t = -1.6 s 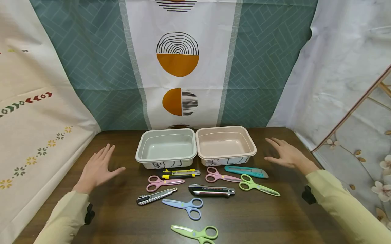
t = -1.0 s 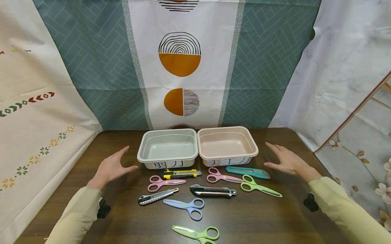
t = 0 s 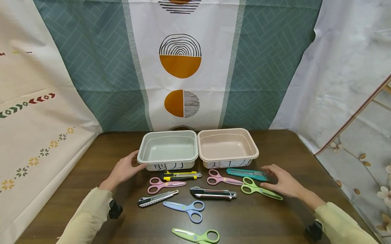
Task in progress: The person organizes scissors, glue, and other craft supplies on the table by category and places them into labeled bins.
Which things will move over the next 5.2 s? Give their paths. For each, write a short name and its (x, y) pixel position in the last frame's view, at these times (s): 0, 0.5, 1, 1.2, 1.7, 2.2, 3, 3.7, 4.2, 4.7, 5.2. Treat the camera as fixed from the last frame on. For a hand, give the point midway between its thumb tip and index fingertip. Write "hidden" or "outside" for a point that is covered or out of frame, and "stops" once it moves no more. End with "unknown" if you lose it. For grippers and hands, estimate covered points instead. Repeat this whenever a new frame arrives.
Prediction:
green scissors: (258, 189) (258, 189) (258, 189) (259, 189) (258, 188) (258, 187) (250, 180) (225, 166) (206, 153) (191, 150) (181, 150)
right hand: (260, 177) (261, 185) (263, 193) (265, 195) (265, 196) (265, 193) (257, 184) (232, 168) (215, 155) (198, 152) (188, 151)

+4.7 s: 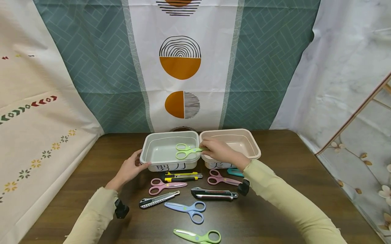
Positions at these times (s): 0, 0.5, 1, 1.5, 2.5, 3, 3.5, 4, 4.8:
green scissors: (191, 151) (181, 151) (174, 150) (171, 152) (171, 153) (171, 153) (170, 159) stops
right hand: (199, 152) (188, 152) (182, 151) (177, 153) (177, 155) (178, 154) (177, 152) (181, 150) (186, 151)

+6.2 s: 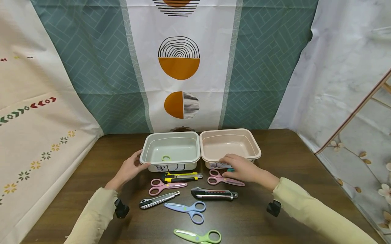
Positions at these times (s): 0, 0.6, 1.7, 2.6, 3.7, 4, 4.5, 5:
pink scissors: (224, 179) (224, 179) (222, 180) (223, 181) (221, 177) (218, 176) (214, 168) (206, 158)
right hand: (219, 169) (228, 179) (230, 184) (231, 184) (230, 179) (227, 179) (223, 170) (215, 160)

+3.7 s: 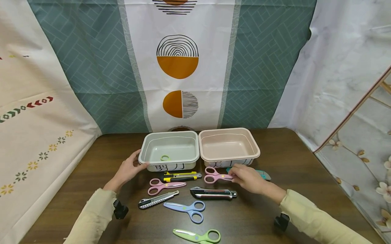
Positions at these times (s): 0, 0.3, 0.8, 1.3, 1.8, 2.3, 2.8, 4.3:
pink scissors: (221, 176) (217, 176) (213, 167) (205, 158) (195, 152) (186, 150) (176, 150) (172, 154)
right hand: (229, 179) (226, 178) (222, 169) (214, 159) (204, 153) (195, 150) (185, 151) (178, 149)

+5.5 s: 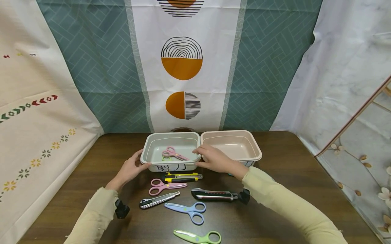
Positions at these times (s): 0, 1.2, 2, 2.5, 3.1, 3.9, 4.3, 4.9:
blue scissors: (188, 210) (188, 210) (188, 210) (188, 210) (189, 211) (193, 207) (194, 206) (193, 189)
right hand: (192, 159) (193, 205) (194, 214) (194, 217) (196, 217) (201, 211) (201, 209) (201, 191)

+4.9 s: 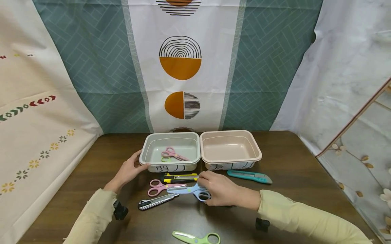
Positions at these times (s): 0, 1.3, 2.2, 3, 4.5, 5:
blue scissors: (192, 190) (186, 155) (180, 146) (182, 160) stops
right hand: (200, 192) (193, 157) (185, 147) (182, 149) (188, 165) (185, 189)

